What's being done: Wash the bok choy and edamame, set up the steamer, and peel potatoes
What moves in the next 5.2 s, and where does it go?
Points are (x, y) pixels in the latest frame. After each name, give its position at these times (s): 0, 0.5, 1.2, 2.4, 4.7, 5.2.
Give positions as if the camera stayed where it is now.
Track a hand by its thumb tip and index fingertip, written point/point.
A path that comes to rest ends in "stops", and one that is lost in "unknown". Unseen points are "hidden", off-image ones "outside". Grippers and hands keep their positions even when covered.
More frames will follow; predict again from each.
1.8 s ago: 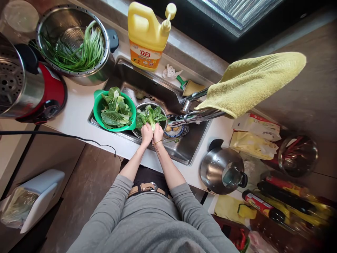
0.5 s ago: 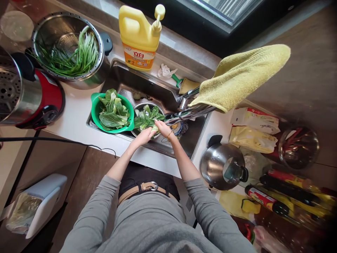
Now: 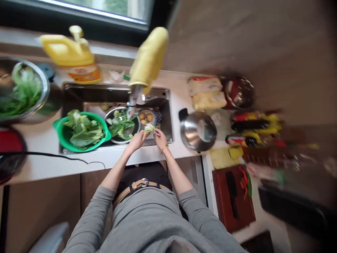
black kitchen knife: (232, 193) (256, 199) (257, 190) (151, 133) (256, 194) hidden
pale bok choy stem end: (150, 129) (220, 162) hidden (144, 134) hidden hidden
left hand: (148, 134)/(146, 137) (218, 164)/(209, 165) unknown
right hand: (155, 134)/(154, 130) (231, 200)/(234, 196) (247, 199)/(241, 199) (162, 142)/(167, 150) unknown

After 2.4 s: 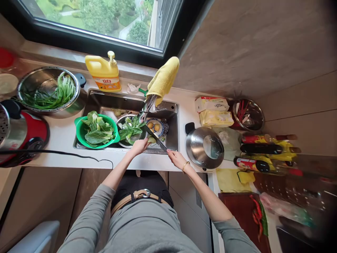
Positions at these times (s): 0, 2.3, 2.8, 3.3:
black kitchen knife: (156, 139) (272, 235) hidden hidden
left hand: (151, 143)/(149, 144) (170, 167)/(170, 165) (163, 165)/(163, 167) (164, 164)/(164, 163)

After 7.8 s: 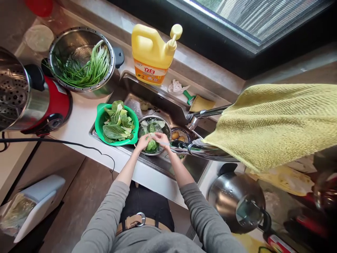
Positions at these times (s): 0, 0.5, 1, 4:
left hand: (152, 138)/(154, 134) (151, 133)/(153, 134) (153, 138)/(153, 134) (150, 148)/(150, 139)
right hand: (151, 136)/(150, 135) (158, 134)/(156, 133) (153, 134)/(153, 134) (147, 147)/(148, 144)

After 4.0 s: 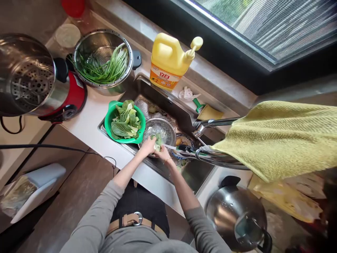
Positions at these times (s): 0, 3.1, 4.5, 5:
green plastic colander: (125, 123) (134, 117) (153, 136) (147, 126)
small steel bowl: (160, 136) (169, 152) (161, 143) (161, 143)
pile of bok choy leaves: (126, 120) (136, 113) (155, 134) (160, 131)
left hand: (154, 150)/(155, 140) (118, 120)/(119, 121) (141, 134)/(141, 130) (149, 135)/(154, 123)
right hand: (151, 147)/(153, 145) (187, 146)/(185, 150) unknown

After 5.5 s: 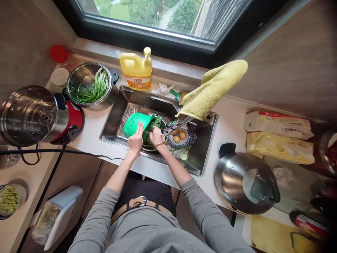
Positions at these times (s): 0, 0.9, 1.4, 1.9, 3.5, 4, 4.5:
green plastic colander: (137, 125) (136, 126) (134, 123) (128, 122) (136, 130) (111, 118) (114, 129)
pile of bok choy leaves: (150, 127) (155, 135) (155, 136) (155, 136) (155, 136) (155, 136) (144, 133)
left hand: (139, 135)/(141, 123) (134, 133)/(135, 119) (133, 131)/(134, 118) (125, 130)/(124, 116) (121, 134)/(122, 125) (99, 131)/(95, 119) (99, 140)/(101, 137)

